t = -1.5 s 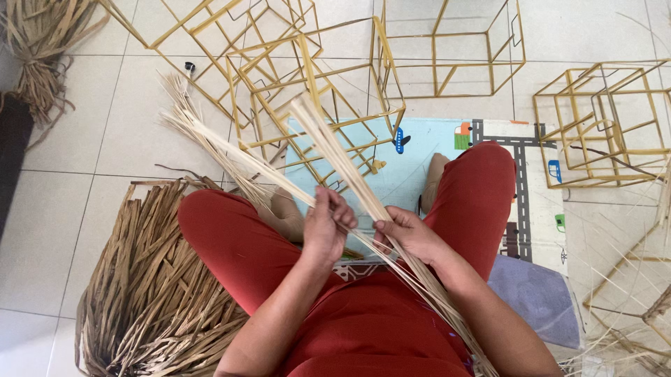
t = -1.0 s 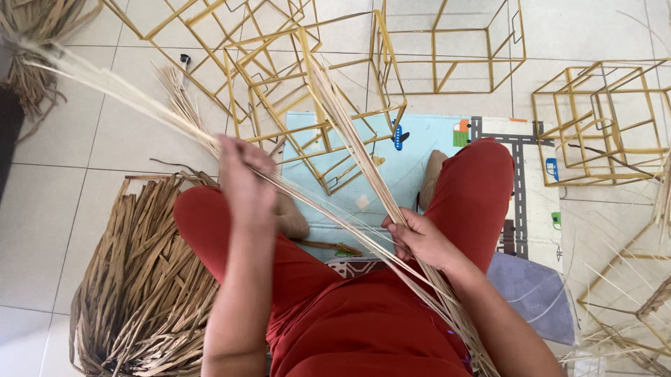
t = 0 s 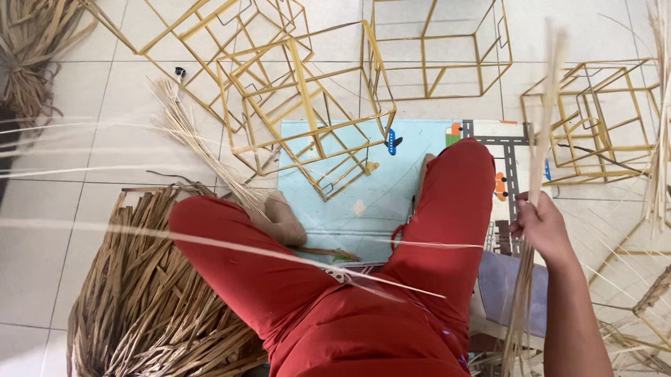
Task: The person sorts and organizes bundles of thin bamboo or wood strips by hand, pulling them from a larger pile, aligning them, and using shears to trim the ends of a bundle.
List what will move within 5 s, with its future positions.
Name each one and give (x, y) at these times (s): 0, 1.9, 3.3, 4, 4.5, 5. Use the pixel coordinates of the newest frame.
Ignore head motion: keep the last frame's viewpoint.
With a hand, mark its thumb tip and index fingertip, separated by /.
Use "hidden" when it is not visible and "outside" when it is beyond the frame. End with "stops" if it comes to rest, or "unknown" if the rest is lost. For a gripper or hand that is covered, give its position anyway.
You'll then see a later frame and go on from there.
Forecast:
thin bundle of pale strips: (105, 199) (328, 190) (283, 199) (297, 191) (303, 192) (297, 196)
thick bundle of pale strips: (533, 209) (497, 269) stops
left hand: (92, 55)/(139, 76) (72, 142)/(125, 160) (81, 173)/(112, 177) (100, 173)/(101, 190) (101, 176)/(110, 181) (106, 183)/(129, 182)

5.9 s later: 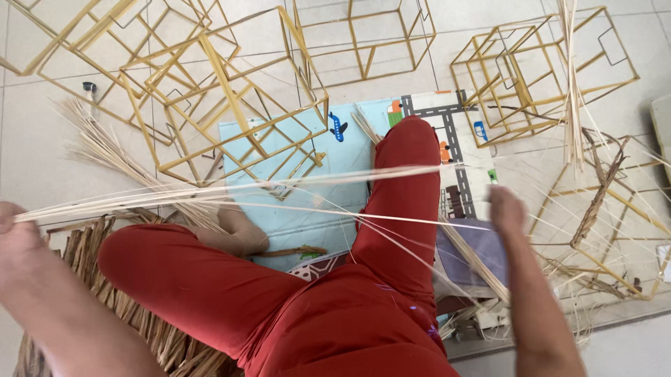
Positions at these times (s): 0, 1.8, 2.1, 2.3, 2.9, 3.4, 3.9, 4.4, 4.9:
thin bundle of pale strips: (199, 195) (248, 199) (255, 216) (313, 217) (285, 229) (314, 234) (312, 234) (307, 229) (306, 232)
left hand: outside (62, 199)/(103, 199) (214, 193)/(244, 204) (309, 206)/(324, 211) (230, 173)/(239, 160) (268, 177)/(287, 177) (256, 168)/(276, 163) (258, 161)/(277, 156) (239, 165)/(269, 158)
right hand: (490, 181)/(486, 189) (563, 172)/(568, 155) (516, 187)/(509, 163) (347, 213)/(337, 175) (307, 240)/(311, 235) (170, 124)/(132, 87) (116, 92)/(93, 71) (147, 114)/(163, 97) (156, 94)/(176, 97)

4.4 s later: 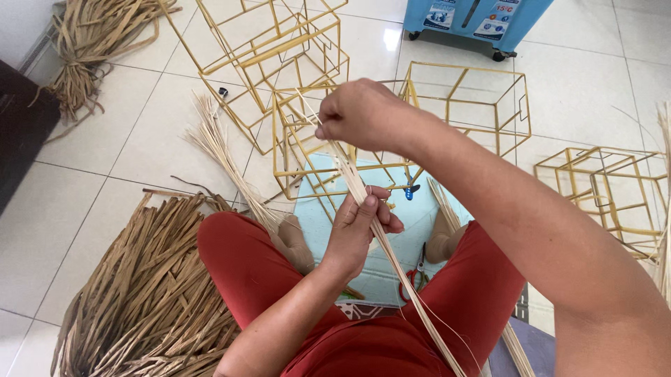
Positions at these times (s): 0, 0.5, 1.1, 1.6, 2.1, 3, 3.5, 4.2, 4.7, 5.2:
thin bundle of pale strips: (396, 267) (398, 269) (399, 268) (395, 272) (380, 273) (401, 284) (401, 284) (429, 273) (441, 282) (449, 282)
wide yellow wire box frame: (351, 136) (351, 136) (351, 136) (351, 136) (351, 136) (351, 136) (351, 136) (349, 147) (393, 144) (463, 106)
left hand: (371, 197)/(386, 198) (358, 194)/(381, 197) (361, 190)/(381, 190) (359, 191)/(380, 192) (333, 189)/(349, 192) (342, 197)/(338, 185) (335, 188)/(330, 188) (271, 178)/(273, 179) (343, 162)/(348, 165) (411, 122)/(417, 124)
right hand: (319, 136)/(330, 128) (334, 125)/(345, 132) (308, 145)/(299, 120) (319, 177)/(322, 169) (362, 218)/(357, 204) (380, 258)/(366, 268) (378, 261)/(363, 270) (408, 232)/(395, 240) (427, 242)/(412, 249) (444, 260)/(428, 266)

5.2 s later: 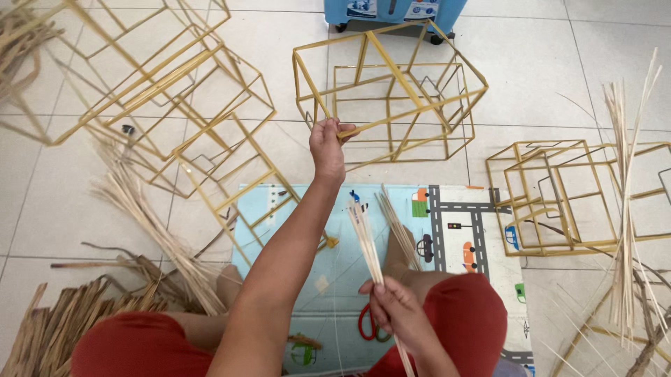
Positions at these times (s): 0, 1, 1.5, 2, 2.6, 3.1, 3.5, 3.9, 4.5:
thin bundle of pale strips: (388, 309) (391, 314) (375, 283) (382, 246) (370, 246) (373, 246) (382, 242) (377, 255) (381, 257)
wide yellow wire box frame: (388, 89) (385, 103) stops
narrow yellow wire box frame: (252, 194) (252, 194) (258, 202) (273, 202) (267, 211) stops
left hand: (330, 120)/(338, 121) (332, 238)/(325, 230) (267, 260)/(256, 245) (260, 266)/(258, 259) (250, 263)/(251, 269) (256, 265)/(257, 269) (252, 263)/(252, 267) (256, 257)/(258, 260) (254, 259)/(256, 259)
right hand: (381, 284)/(365, 293) (379, 283)/(364, 292) (341, 274)/(341, 289) (301, 257)/(306, 266) (295, 264)/(302, 273) (298, 264)/(305, 270) (326, 253)/(331, 252) (290, 253)/(292, 257) (282, 261)/(283, 265)

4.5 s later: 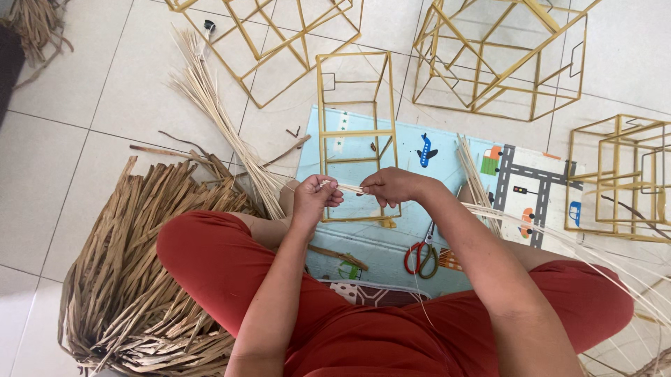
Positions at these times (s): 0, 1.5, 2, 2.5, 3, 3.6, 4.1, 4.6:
thin bundle of pale strips: (467, 207) (450, 192) (452, 194) (455, 194) (444, 196) (422, 188) (394, 193) (394, 194)
left hand: (334, 181)/(335, 182) (311, 188)/(310, 191) (313, 193)/(312, 196) (313, 193)/(313, 196) (347, 187)/(343, 174) (349, 188)/(346, 192) (314, 194)/(312, 197) (312, 197)/(311, 200)
right hand: (363, 190)/(359, 194) (415, 191)/(415, 189) (412, 193)/(417, 194) (411, 192)/(419, 197) (393, 193)/(402, 199) (394, 194)/(396, 193) (402, 194)/(403, 194) (404, 195)/(404, 196)

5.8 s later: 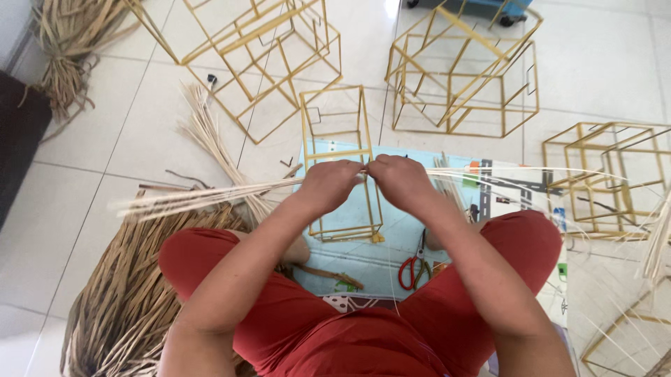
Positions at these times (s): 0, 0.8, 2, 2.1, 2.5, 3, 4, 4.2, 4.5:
thin bundle of pale strips: (365, 170) (376, 147) (327, 181) (324, 179) (354, 191) (340, 210) (323, 212) (337, 213) (340, 215)
left hand: (350, 177)/(351, 177) (397, 182)/(408, 166) (178, 130)/(207, 127) (163, 143)/(190, 141) (257, 202)/(279, 204) (328, 222)/(330, 215) (331, 211)/(331, 221) (340, 217)/(338, 230) (339, 217)/(342, 232)
right hand: (377, 173)/(373, 171) (379, 136)/(362, 123) (341, 201)/(336, 173) (347, 196)/(344, 177) (364, 197)/(367, 193) (365, 208)/(370, 204) (435, 174)/(426, 143) (399, 197)/(384, 175) (394, 202)/(382, 182)

